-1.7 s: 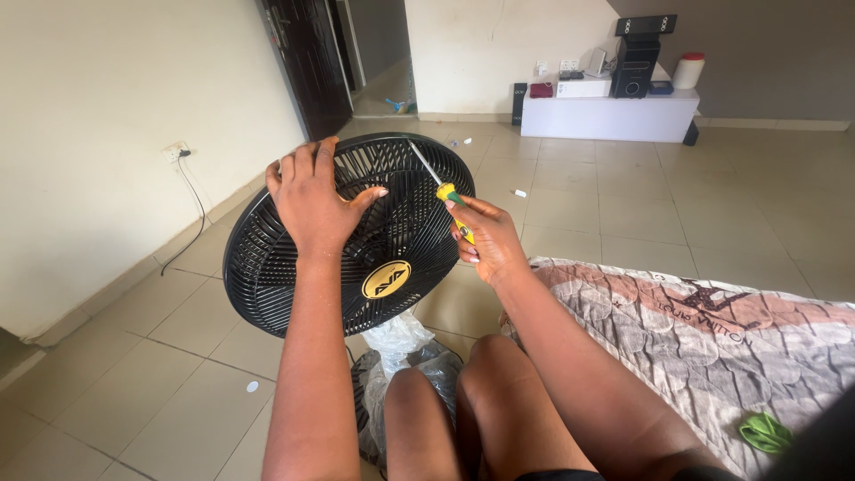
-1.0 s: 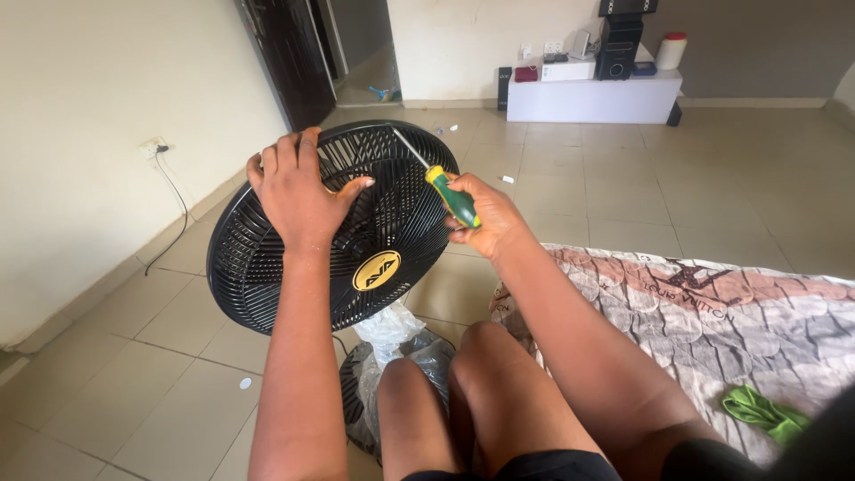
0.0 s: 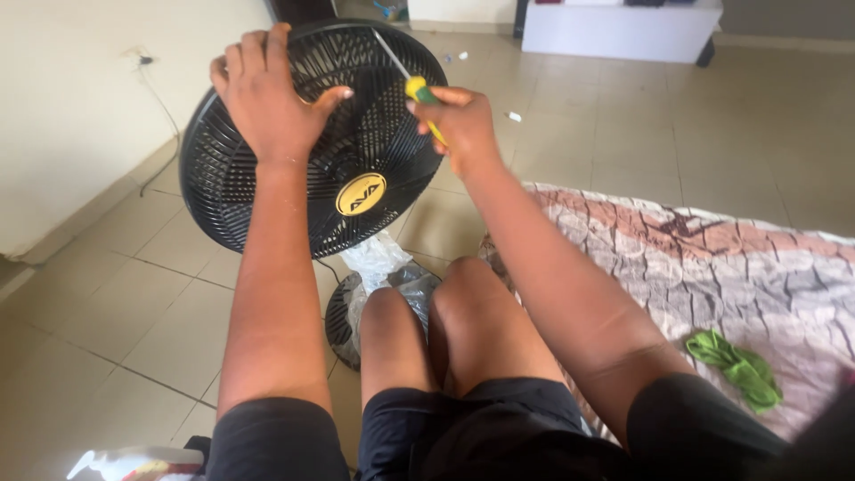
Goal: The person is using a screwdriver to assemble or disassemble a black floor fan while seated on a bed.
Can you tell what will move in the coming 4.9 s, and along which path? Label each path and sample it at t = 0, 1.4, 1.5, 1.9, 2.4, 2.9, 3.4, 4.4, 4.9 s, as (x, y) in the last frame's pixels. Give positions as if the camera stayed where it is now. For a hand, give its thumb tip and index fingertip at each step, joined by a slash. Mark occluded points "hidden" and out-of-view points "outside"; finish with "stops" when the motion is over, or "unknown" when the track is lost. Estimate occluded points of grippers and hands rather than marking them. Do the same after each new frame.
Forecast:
yellow and green screwdriver: (415, 88) (413, 73) (411, 82) (417, 74) (421, 66) (416, 83) (440, 47) (464, 162) (460, 165)
left hand: (346, 96)/(279, 28) (346, 78)/(272, 7) (347, 78)/(274, 5) (344, 81)/(270, 10) (344, 82)/(273, 11) (347, 82)/(276, 15) (356, 93)/(285, 22) unknown
right hand: (414, 100)/(411, 99) (432, 87)/(424, 83) (435, 87)/(425, 89) (407, 86)/(417, 104) (421, 94)/(439, 63) (431, 83)/(404, 112) (424, 84)/(429, 71) (456, 178)/(457, 179) (451, 183)/(454, 183)

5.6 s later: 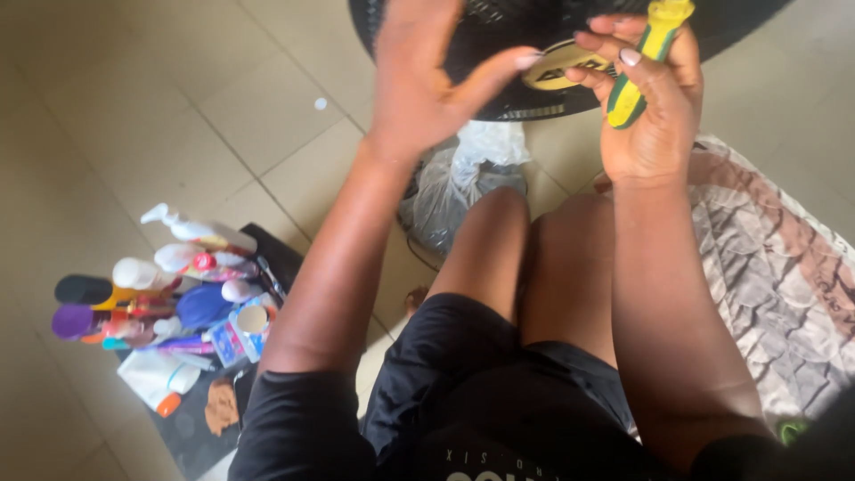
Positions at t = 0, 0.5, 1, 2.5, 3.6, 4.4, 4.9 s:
yellow and green screwdriver: (665, 19) (568, 42) (563, 27) (594, 25) (574, 61) (607, 58) outside
black standing fan: (548, 27) (525, 31) outside outside outside outside outside
left hand: (525, 53)/outside (358, 68)/(301, 16) (397, 66)/outside (422, 38)/outside (428, 58)/(426, 24) (438, 64)/(440, 37) outside
right hand: (628, 56)/(632, 25) (544, 82)/(539, 53) (540, 68)/(537, 41) (566, 73)/(564, 47) (554, 99)/(554, 81) (585, 98)/(585, 80) (675, 27)/(666, 5)

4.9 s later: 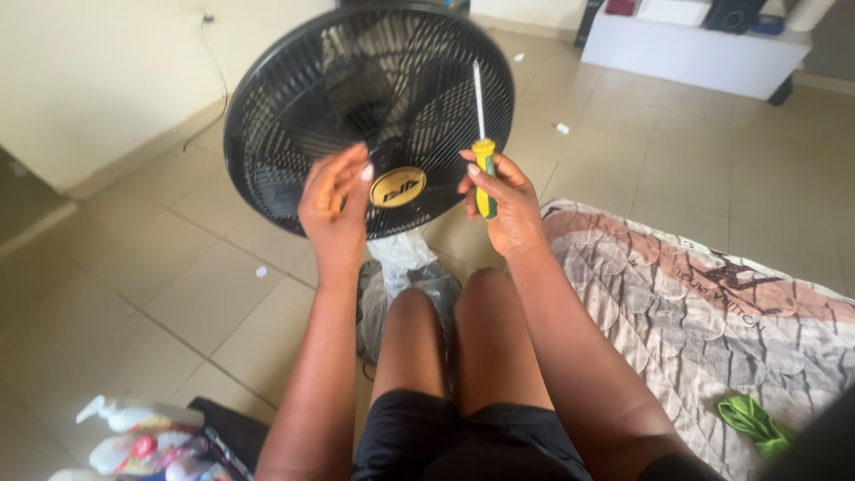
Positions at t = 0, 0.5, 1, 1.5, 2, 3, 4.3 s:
yellow and green screwdriver: (484, 147) (530, 109) (493, 119) (506, 124) (488, 120) (481, 112) (482, 114)
black standing fan: (377, 138) (371, 101) (356, 73) (358, 73) (349, 75) stops
left hand: (369, 173)/(358, 148) (440, 45)/outside (388, 23)/outside (399, 28)/outside (386, 30)/outside (386, 29)/outside (395, 30)/outside
right hand: (474, 170)/(466, 158) (529, 118)/(515, 119) (493, 127)/(485, 130) (505, 133)/(496, 132) (491, 127)/(485, 126) (484, 118)/(479, 117) (483, 120)/(480, 119)

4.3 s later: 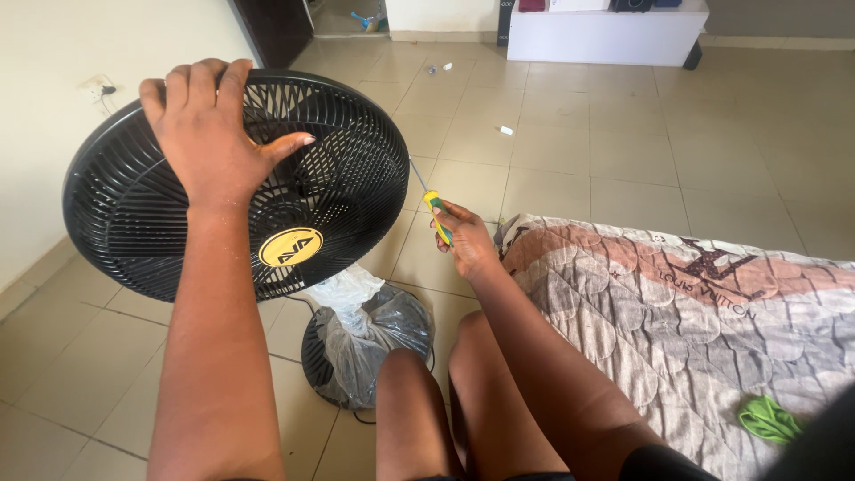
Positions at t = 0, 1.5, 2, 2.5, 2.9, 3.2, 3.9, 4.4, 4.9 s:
right hand: (434, 209)/(430, 203) (435, 209)/(429, 204) (436, 209)/(431, 204) (450, 199)/(425, 201) (434, 203)/(421, 207) (438, 201)/(414, 207) (422, 201)/(430, 189) (431, 196)/(424, 215) (437, 199)/(424, 203)

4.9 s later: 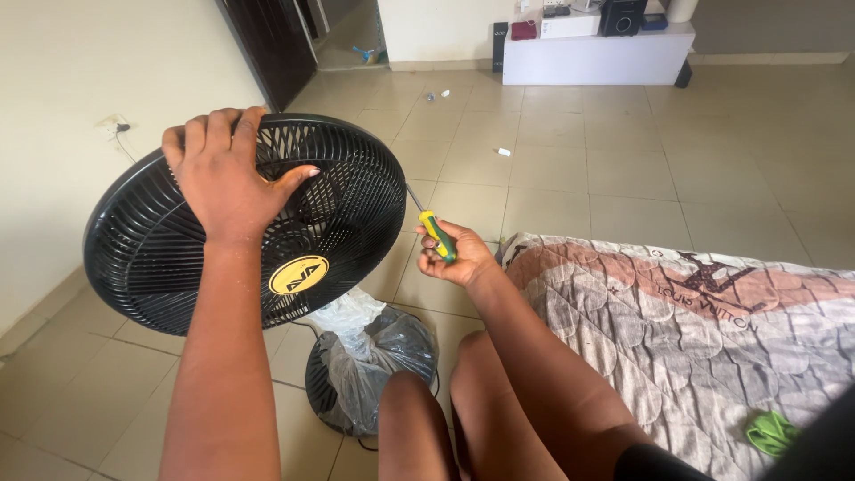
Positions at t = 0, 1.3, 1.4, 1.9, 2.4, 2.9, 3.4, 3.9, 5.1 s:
right hand: (438, 219)/(425, 223) (447, 227)/(438, 235) (444, 231)/(428, 237) (437, 227)/(435, 226) (430, 228)/(429, 233) (435, 222)/(415, 231) (429, 237)/(423, 242) (431, 243)/(430, 228) (448, 238)/(424, 241)

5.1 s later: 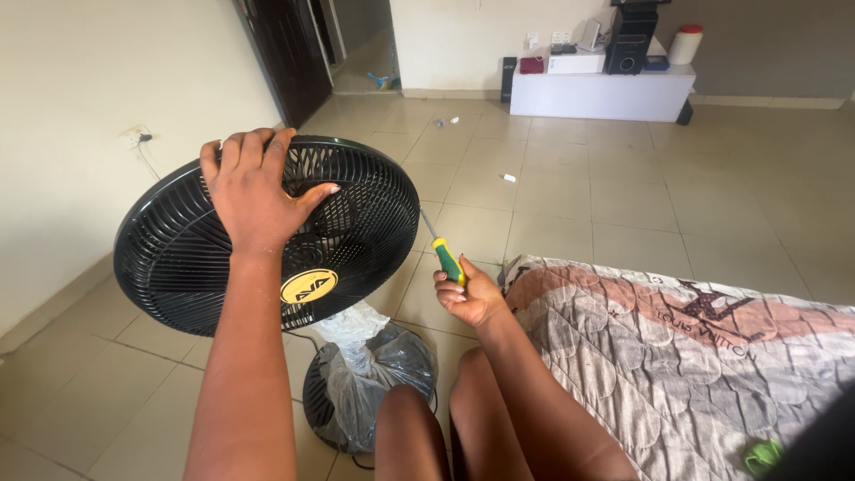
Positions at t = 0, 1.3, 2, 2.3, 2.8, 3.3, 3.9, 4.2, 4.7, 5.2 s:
right hand: (461, 254)/(438, 256) (451, 261)/(448, 248) (453, 247)/(437, 256) (438, 254)/(447, 242) (440, 250)/(448, 251) (443, 254)/(445, 249) (448, 246)/(432, 254) (442, 250)/(454, 246) (438, 250)/(440, 249) (437, 259)/(436, 252)

